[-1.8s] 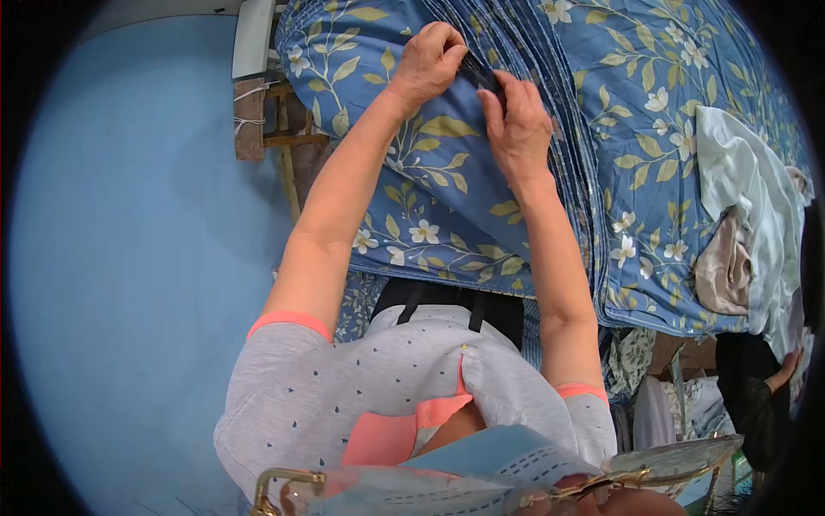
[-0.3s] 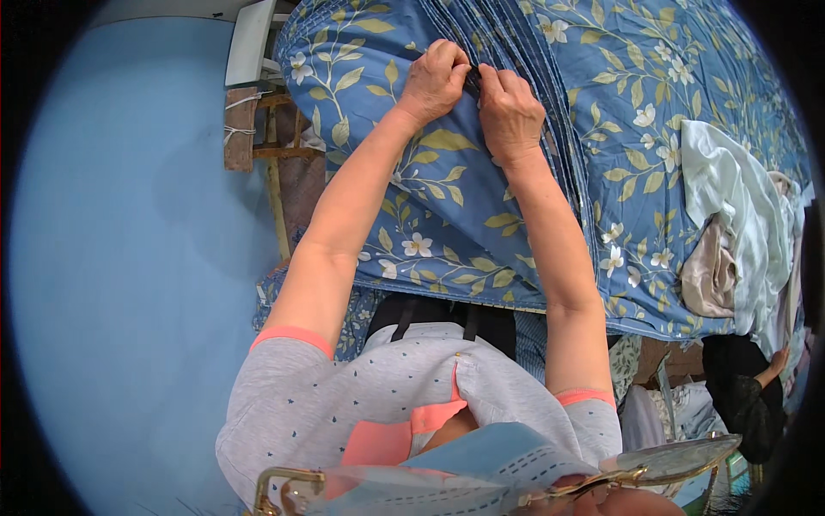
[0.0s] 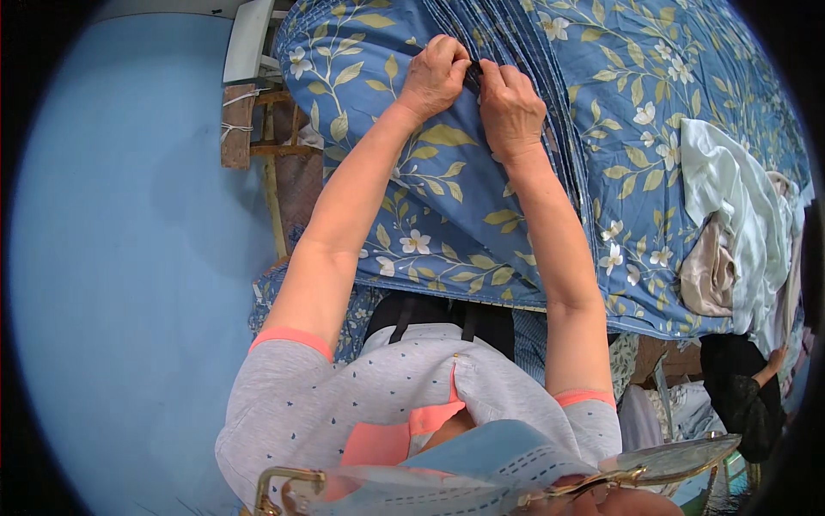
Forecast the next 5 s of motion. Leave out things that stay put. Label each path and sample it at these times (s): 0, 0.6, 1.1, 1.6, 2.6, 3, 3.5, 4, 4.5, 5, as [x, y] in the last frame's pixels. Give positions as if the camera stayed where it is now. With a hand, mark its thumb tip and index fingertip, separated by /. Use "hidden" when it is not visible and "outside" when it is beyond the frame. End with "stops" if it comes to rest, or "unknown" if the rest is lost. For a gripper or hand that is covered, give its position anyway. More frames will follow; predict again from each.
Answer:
small black thread snips: [473, 76] [473, 73] [517, 100] [586, 234] [585, 243] [575, 329] [581, 308] [586, 305] [592, 321] [573, 346]
stack of blue floral fabric sheets: [526, 79] [528, 80] [524, 84] [524, 84] [566, 215] [592, 256] [583, 249] [594, 260] [593, 264] [595, 266]
left hand: [467, 61]/[461, 58] [465, 61]/[459, 59] [404, 60]/[403, 66] [287, 179]/[272, 166] [525, 143]/[534, 121] [547, 195]/[555, 145] [539, 196]/[552, 176] [549, 252]/[565, 245] [572, 288]/[585, 289] [568, 291]/[577, 293]
right hand: [484, 77]/[482, 65] [483, 77]/[480, 66] [510, 99]/[519, 80] [578, 232]/[589, 220] [576, 232]/[586, 231] [579, 310]/[586, 304] [582, 295]/[591, 294] [578, 296]/[586, 291] [585, 306]/[583, 308] [564, 331]/[572, 327]

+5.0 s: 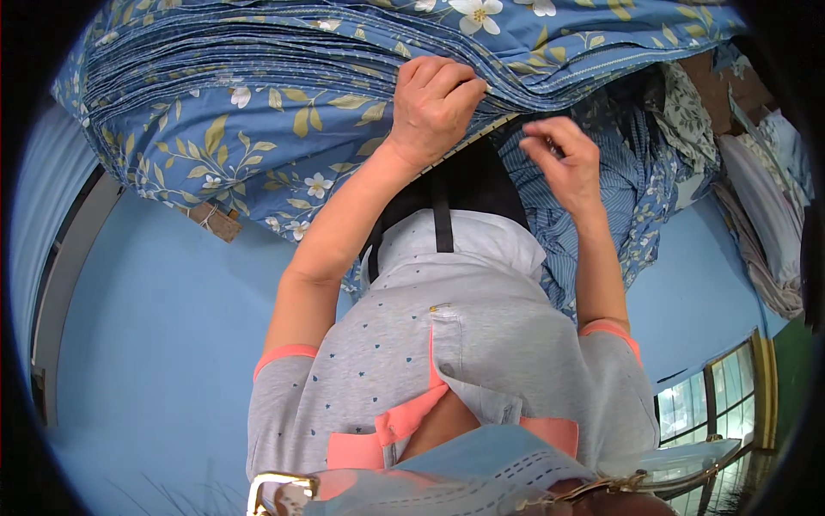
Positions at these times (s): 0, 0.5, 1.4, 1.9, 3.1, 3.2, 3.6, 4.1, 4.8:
small black thread snips: [552, 144] [527, 98] [516, 100] [501, 97] [368, 35] [358, 33] [365, 24] [362, 28] [337, 31]
stack of blue floral fabric sheets: [400, 58] [400, 55] [395, 62] [409, 54] [314, 39] [316, 37] [323, 35] [319, 39] [318, 43]
left hand: [474, 92]/[481, 86] [476, 92]/[482, 85] [472, 95]/[468, 95] [476, 94]/[471, 92] [301, 39]/[294, 29] [310, 35]/[306, 29] [337, 37]/[318, 33] [315, 44]/[308, 47] [303, 47]/[294, 50]
right hand: [524, 135]/[529, 123] [518, 94]/[523, 89] [513, 106]/[516, 83] [506, 104]/[505, 88] [368, 39]/[355, 24] [357, 36]/[348, 22] [350, 29]/[349, 17] [348, 35]/[346, 20] [324, 39]/[334, 28]

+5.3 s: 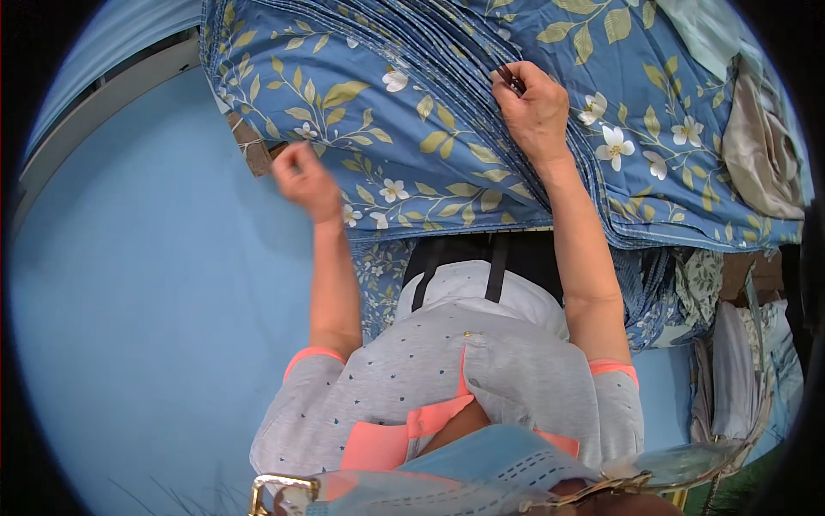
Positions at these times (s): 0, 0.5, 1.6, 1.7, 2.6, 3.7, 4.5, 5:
small black thread snips: [512, 81] [496, 98] [499, 73] [507, 68] [514, 58] [523, 62] [511, 68] [519, 65]
stack of blue floral fabric sheets: [490, 84] [475, 84] [470, 69] stops
left hand: [311, 144]/[303, 145] [417, 34]/[385, 5] [421, 41]/[383, 15] [421, 41]/[383, 14] [428, 41]/[410, 9] [421, 30]/[400, 1] [414, 38]/[384, 4] [415, 44]/[415, 35]
right hand: [495, 77]/[504, 74] [487, 99]/[491, 81] [485, 71]/[498, 62] [488, 67]/[504, 61] [486, 54]/[508, 56] [497, 59]/[510, 55] [490, 68]/[508, 64] [489, 66]/[508, 64]

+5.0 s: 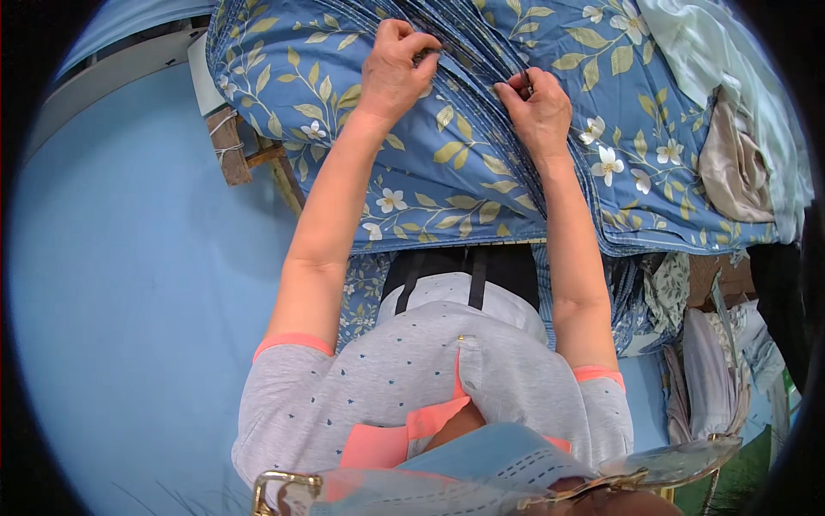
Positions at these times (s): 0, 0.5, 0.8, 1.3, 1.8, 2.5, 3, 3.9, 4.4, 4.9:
small black thread snips: [526, 86] [521, 83] [519, 83] [521, 86] [499, 90] [478, 73] [475, 69] [467, 109] [463, 120] [497, 96]
stack of blue floral fabric sheets: [487, 84] [490, 85] [487, 87] [488, 88] [485, 90] [481, 89] [484, 86] [470, 76] [465, 86] [468, 86]
left hand: [434, 56]/[435, 47] [474, 72]/[468, 68] [465, 70]/[462, 69] [461, 73]/[458, 74] [460, 71]/[457, 70] [462, 70]/[458, 71] [462, 70]/[459, 70] [381, 40]/[347, 26] [363, 22]/[360, 29] [355, 26]/[357, 34]
right hand: [499, 85]/[515, 85] [496, 81]/[515, 82] [494, 81]/[513, 81] [493, 86]/[514, 75] [488, 91]/[491, 70] [490, 87]/[486, 68] [489, 86]/[482, 68] [462, 116]/[461, 87] [460, 122]/[460, 104] [473, 91]/[484, 87]

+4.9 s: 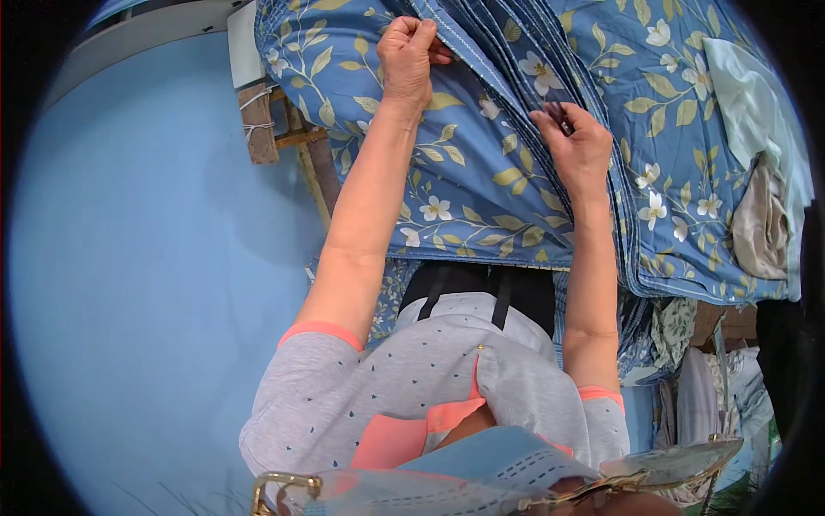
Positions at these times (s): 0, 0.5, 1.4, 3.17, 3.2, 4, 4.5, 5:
small black thread snips: [563, 123] [582, 112] [571, 130] [714, 246] [714, 251] [710, 250] [662, 211] [600, 172]
stack of blue floral fabric sheets: [539, 108] [547, 114] [542, 103] [611, 162] [611, 162] [611, 162] [611, 162] [577, 127]
left hand: [430, 20]/[431, 29] [417, 22]/[419, 29] [490, 19]/[428, 8] [611, 115]/[635, 40] [612, 117]/[637, 42] [610, 113]/[632, 41] [588, 90]/[587, 27] [531, 79]/[554, 69]
right hand: [541, 113]/[551, 111] [562, 102]/[566, 100] [550, 116]/[553, 108] [708, 234]/[751, 259] [709, 236]/[751, 263] [710, 235]/[751, 267] [749, 277]/[769, 293] [600, 168]/[606, 155]

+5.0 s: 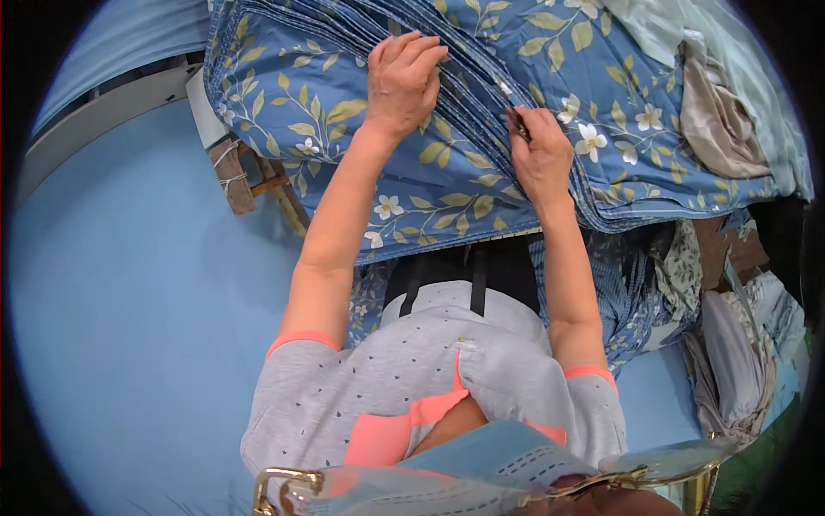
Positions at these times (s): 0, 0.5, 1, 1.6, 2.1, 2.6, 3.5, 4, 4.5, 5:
small black thread snips: [520, 125] [514, 116] [502, 130] [501, 116] [503, 114] [513, 96] [514, 87] [508, 105] [486, 64] [462, 19]
stack of blue floral fabric sheets: [474, 90] [471, 97] [470, 95] [464, 82] [466, 83] [466, 80] [466, 78] [467, 82] [457, 78] [447, 73]
left hand: [428, 67]/[442, 50] [421, 82]/[430, 78] [418, 79]/[439, 69] [438, 76]/[437, 71] [426, 67]/[435, 57] [416, 71]/[425, 64] [433, 70]/[437, 65] [421, 66]/[427, 59] [422, 60]/[418, 58] [420, 59]/[414, 61]
right hand: [517, 121]/[519, 108] [501, 117]/[510, 99] [492, 127]/[499, 116] [489, 110]/[499, 102] [502, 114]/[502, 99] [501, 96]/[510, 83] [499, 86]/[508, 75] [491, 106]/[495, 96] [468, 65]/[476, 49] [445, 17]/[453, 15]

